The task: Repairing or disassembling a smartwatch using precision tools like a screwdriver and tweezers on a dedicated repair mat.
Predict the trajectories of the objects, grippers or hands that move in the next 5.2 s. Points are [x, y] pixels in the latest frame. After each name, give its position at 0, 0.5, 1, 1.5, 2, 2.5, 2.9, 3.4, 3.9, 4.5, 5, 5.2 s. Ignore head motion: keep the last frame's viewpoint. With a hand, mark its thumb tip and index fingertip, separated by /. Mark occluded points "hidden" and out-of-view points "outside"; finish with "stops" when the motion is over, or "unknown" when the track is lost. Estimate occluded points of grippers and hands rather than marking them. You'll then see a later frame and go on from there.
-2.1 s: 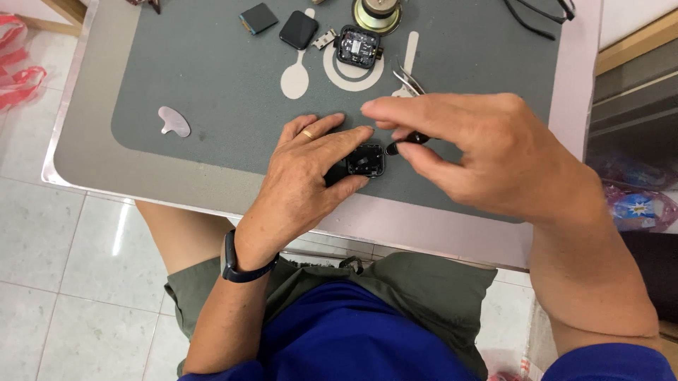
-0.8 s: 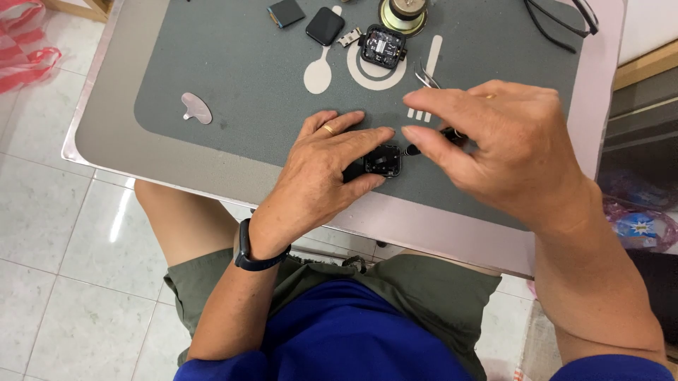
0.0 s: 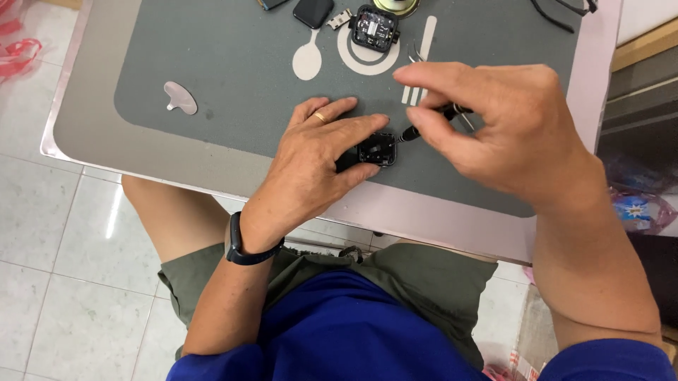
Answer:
black precision screwdriver: [443, 114] [435, 127] [441, 117] [433, 122] [436, 123] [433, 120] [434, 118] [435, 123] [438, 118] stops
right hand: [417, 104]/[401, 81] [414, 118]/[389, 89] [407, 103]/[401, 85] [424, 116]/[389, 87] [410, 110]/[396, 88] [411, 115]/[393, 85] [384, 177]/[409, 43] [414, 109]/[396, 86] [415, 111]/[398, 83] [408, 111]/[400, 90] [418, 112]/[396, 82] [408, 111]/[398, 79]

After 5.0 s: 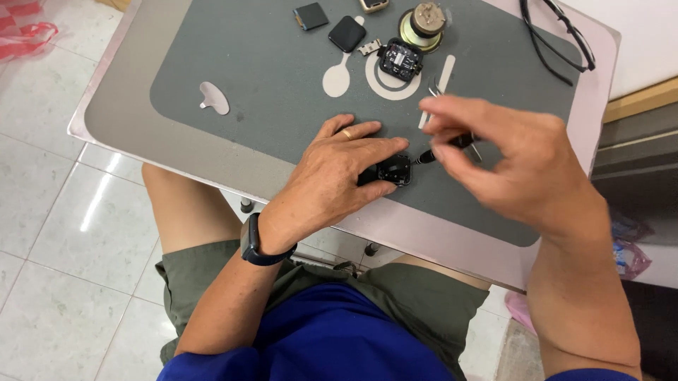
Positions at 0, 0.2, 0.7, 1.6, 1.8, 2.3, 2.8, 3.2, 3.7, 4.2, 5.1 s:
right hand: [442, 136]/[428, 108] [432, 135]/[430, 105] [443, 136]/[433, 103] [440, 141]/[438, 111] [446, 145]/[433, 111] [439, 145]/[433, 114] [442, 137]/[442, 111] [444, 139]/[441, 112] [446, 149]/[429, 117] [444, 135]/[442, 111] [447, 151]/[428, 125]

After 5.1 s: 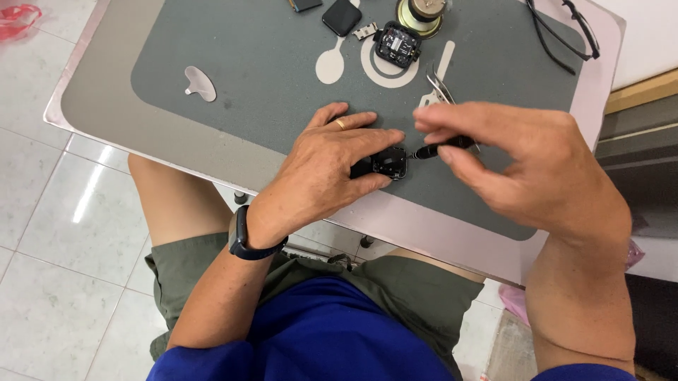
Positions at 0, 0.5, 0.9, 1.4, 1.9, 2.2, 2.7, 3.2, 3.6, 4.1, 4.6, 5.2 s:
right hand: [444, 140]/[425, 111] [442, 128]/[435, 108] [435, 123]/[435, 103] [444, 125]/[434, 102] [443, 140]/[424, 111] [442, 132]/[427, 103] [427, 117]/[433, 102] [453, 151]/[438, 75] [446, 154]/[441, 80] [441, 140]/[448, 95] [447, 140]/[432, 94] [444, 131]/[438, 104]

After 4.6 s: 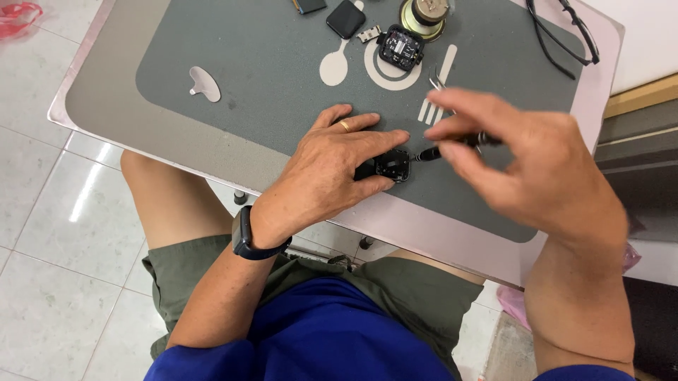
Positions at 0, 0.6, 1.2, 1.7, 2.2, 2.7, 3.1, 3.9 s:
right hand: [451, 140]/[436, 94] [448, 132]/[442, 105] [446, 154]/[430, 117] [443, 133]/[443, 104] [443, 151]/[429, 112] [436, 137]/[432, 109] [434, 135]/[436, 105] [445, 136]/[442, 101]

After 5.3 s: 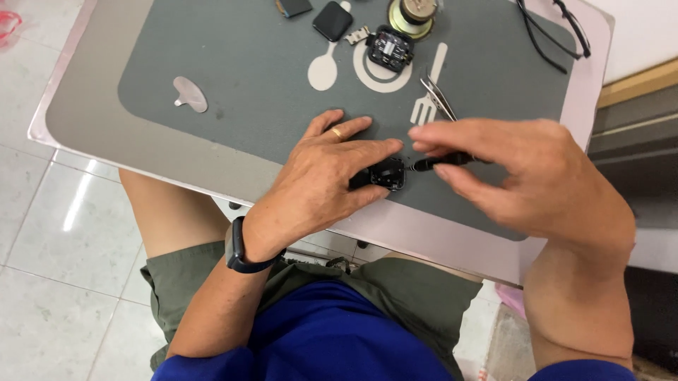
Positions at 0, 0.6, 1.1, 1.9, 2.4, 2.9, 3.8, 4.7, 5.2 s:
black precision screwdriver: [451, 160] [461, 149] [458, 154] [453, 156] [458, 150] [449, 157] [447, 158] [445, 159] [452, 154]
right hand: [437, 164]/[419, 132] [434, 147]/[430, 121] [442, 161]/[426, 129] [437, 156]/[420, 127] [431, 147]/[427, 122] [428, 149]/[414, 126] [429, 151]/[416, 129] [431, 156]/[416, 130] [428, 146]/[419, 124]

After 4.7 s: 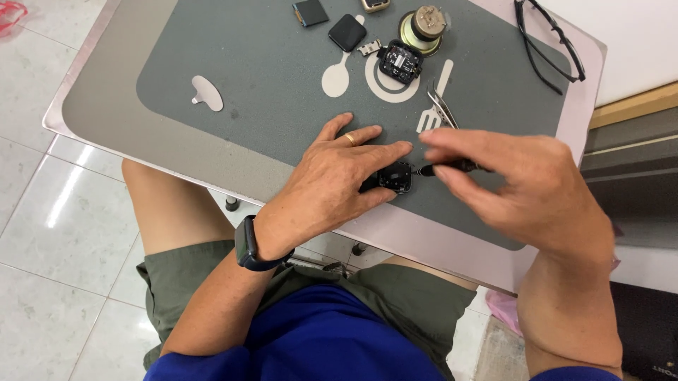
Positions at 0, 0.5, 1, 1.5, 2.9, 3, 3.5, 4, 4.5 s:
black precision screwdriver: [456, 165] [462, 161] [454, 166] [466, 161] [458, 158] [468, 154] [462, 160] [467, 155] [457, 160]
right hand: [442, 162]/[430, 137] [439, 153]/[433, 131] [441, 158]/[426, 137] [434, 152]/[432, 129] [426, 158]/[431, 113] [432, 147]/[435, 113] [429, 143]/[434, 122] [452, 143]/[440, 116] [436, 162]/[432, 115]

